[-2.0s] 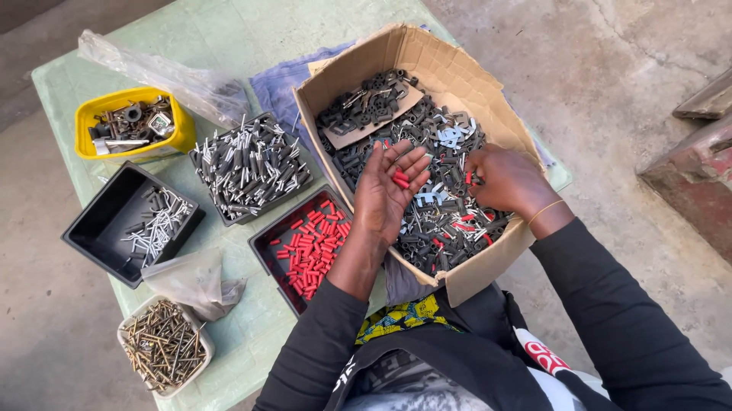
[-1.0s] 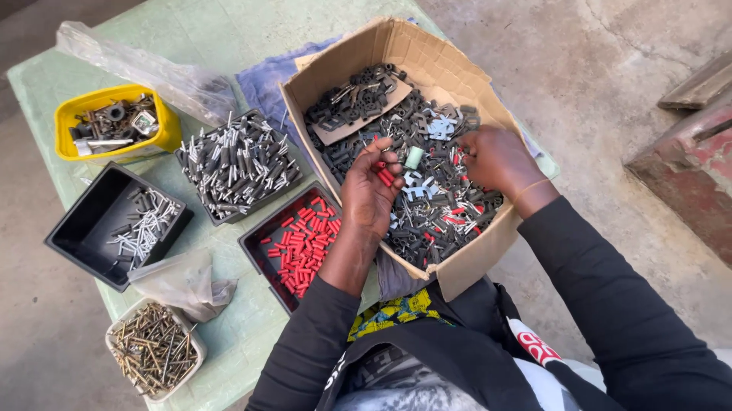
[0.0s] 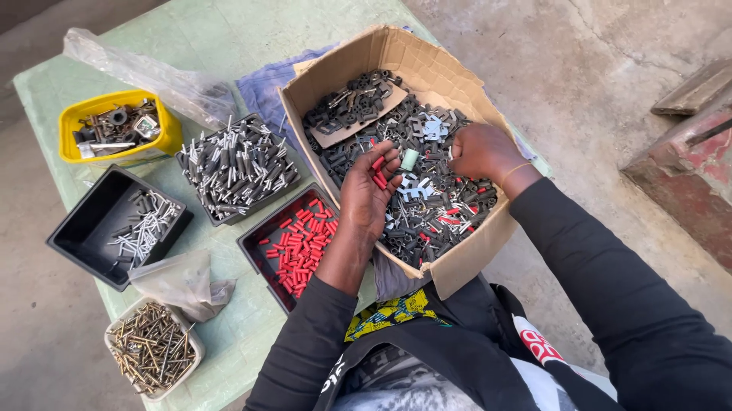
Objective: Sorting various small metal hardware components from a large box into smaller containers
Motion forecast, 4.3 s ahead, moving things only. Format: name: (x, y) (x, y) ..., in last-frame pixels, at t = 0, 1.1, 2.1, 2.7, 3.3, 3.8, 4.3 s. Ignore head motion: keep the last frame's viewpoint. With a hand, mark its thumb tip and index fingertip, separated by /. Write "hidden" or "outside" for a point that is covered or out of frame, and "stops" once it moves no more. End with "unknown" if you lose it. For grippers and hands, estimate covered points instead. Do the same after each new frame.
handful of small red plastic sleeves: (379, 174) (391, 176) stops
left hand: (377, 153)/(390, 144) (394, 159)/(405, 149) (396, 157)/(410, 154) (388, 154)/(401, 150) (396, 160)/(407, 155) stops
right hand: (451, 165)/(454, 163) (462, 168)/(453, 155) (463, 179)/(456, 182) (456, 192)/(453, 186) (444, 164)/(435, 164) (464, 186)/(459, 178) (459, 191)/(463, 185)

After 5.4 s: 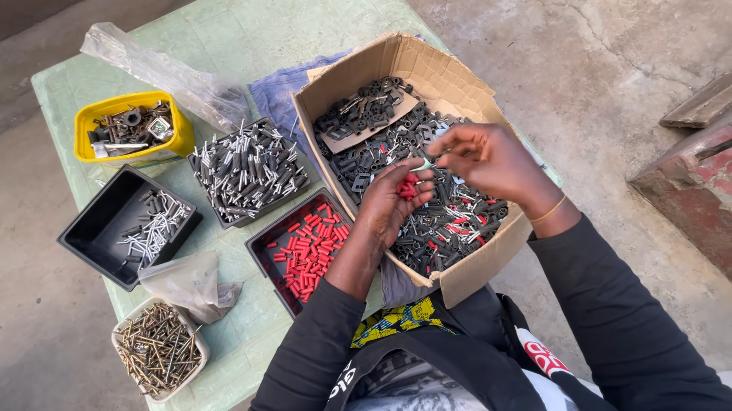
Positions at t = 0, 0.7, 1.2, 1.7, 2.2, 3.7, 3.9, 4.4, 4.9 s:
left hand: (410, 164)/(423, 162) (404, 161)/(415, 159) (402, 161)/(413, 159) (411, 169)/(419, 167) (406, 164)/(414, 158) (394, 155)/(406, 158) stops
right hand: (444, 162)/(429, 150) (463, 210)/(456, 207) (449, 203)/(453, 203) (455, 184)/(452, 188) (453, 237)/(449, 228) (480, 205)/(479, 207) (475, 211)/(474, 215) (465, 236)/(471, 223) (456, 231)/(456, 220)

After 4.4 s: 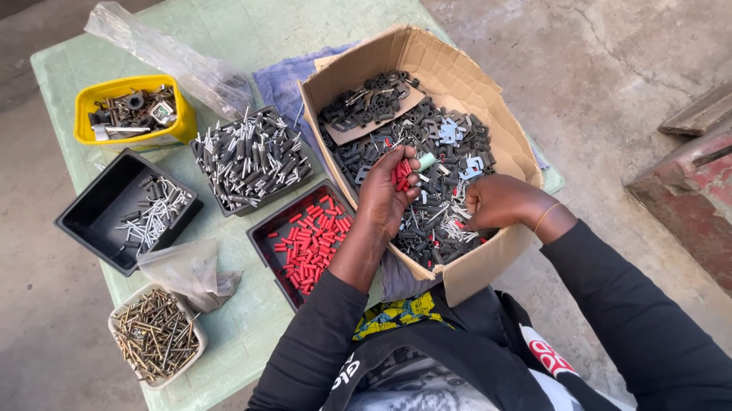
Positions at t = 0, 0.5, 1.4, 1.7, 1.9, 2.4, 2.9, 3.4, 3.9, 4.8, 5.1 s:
right hand: (467, 231)/(473, 219) (458, 226)/(458, 215) (450, 227)/(447, 224) (432, 171)/(421, 145) (483, 188)/(479, 198) (484, 204)/(468, 200) (480, 220)/(475, 209) (480, 229)/(477, 228) (470, 203)/(460, 199) (446, 217)/(450, 211) (442, 225)/(449, 220)

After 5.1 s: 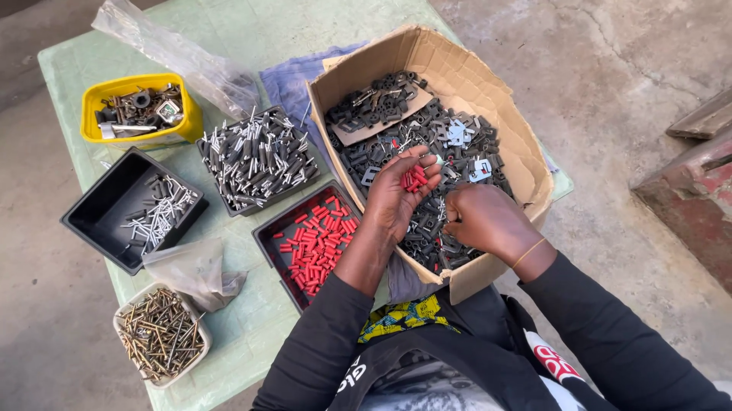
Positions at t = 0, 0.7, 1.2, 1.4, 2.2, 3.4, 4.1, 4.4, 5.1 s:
right hand: (449, 227)/(457, 223) (459, 212)/(455, 200) (455, 174)/(448, 155) (477, 165)/(464, 158) (461, 202)/(463, 192) (471, 163)/(468, 147) (466, 198)/(461, 190) (462, 204)/(453, 189) (468, 164)/(464, 157)

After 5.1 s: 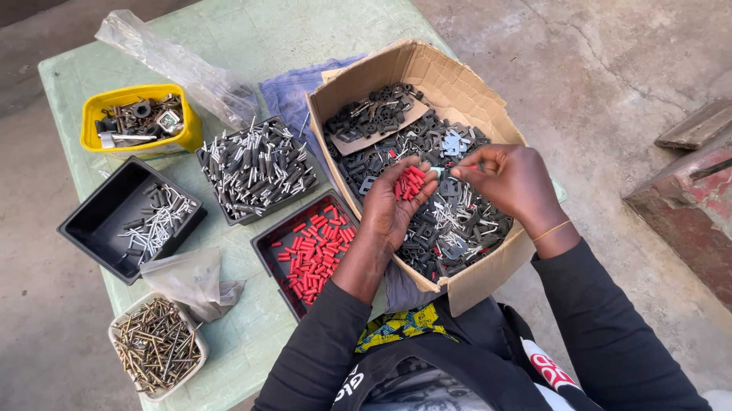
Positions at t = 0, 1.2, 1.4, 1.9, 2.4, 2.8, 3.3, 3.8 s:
handful of small red plastic sleeves: (409, 183) (407, 187) (406, 186) (404, 182) (401, 177) (418, 197) (309, 246) (348, 253)
left hand: (404, 163)/(417, 160) (402, 164)/(417, 161) (403, 164)/(418, 161) (438, 174)/(438, 169) (424, 163)/(423, 164) (421, 167)/(435, 172) (304, 218)/(328, 219) (321, 193)/(336, 185)
right hand: (464, 174)/(460, 168) (494, 210)/(497, 209) (490, 214)/(487, 218) (459, 183)/(452, 171) (464, 173)/(457, 162) (435, 169)/(431, 147) (441, 189)/(444, 165) (462, 140)/(453, 136)

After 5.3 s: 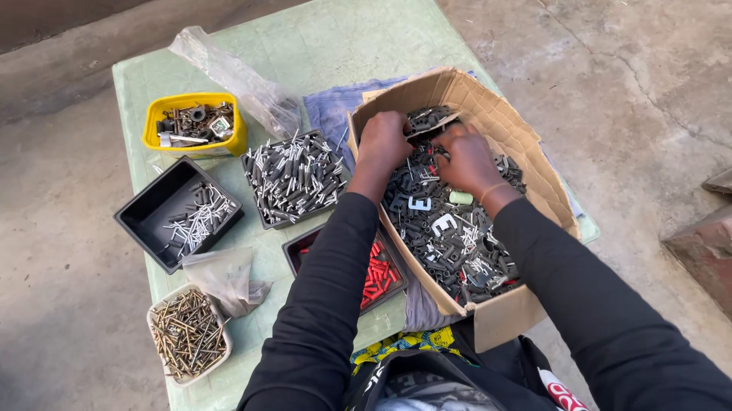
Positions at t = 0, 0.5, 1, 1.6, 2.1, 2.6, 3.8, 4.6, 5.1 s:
right hand: (436, 159)/(435, 148) (412, 163)/(417, 152) (421, 185)/(427, 174) (455, 180)/(446, 176) (384, 186)/(389, 162) (405, 201)/(406, 197) (377, 196)/(380, 188) (419, 230)/(412, 228) (381, 209)/(384, 188)

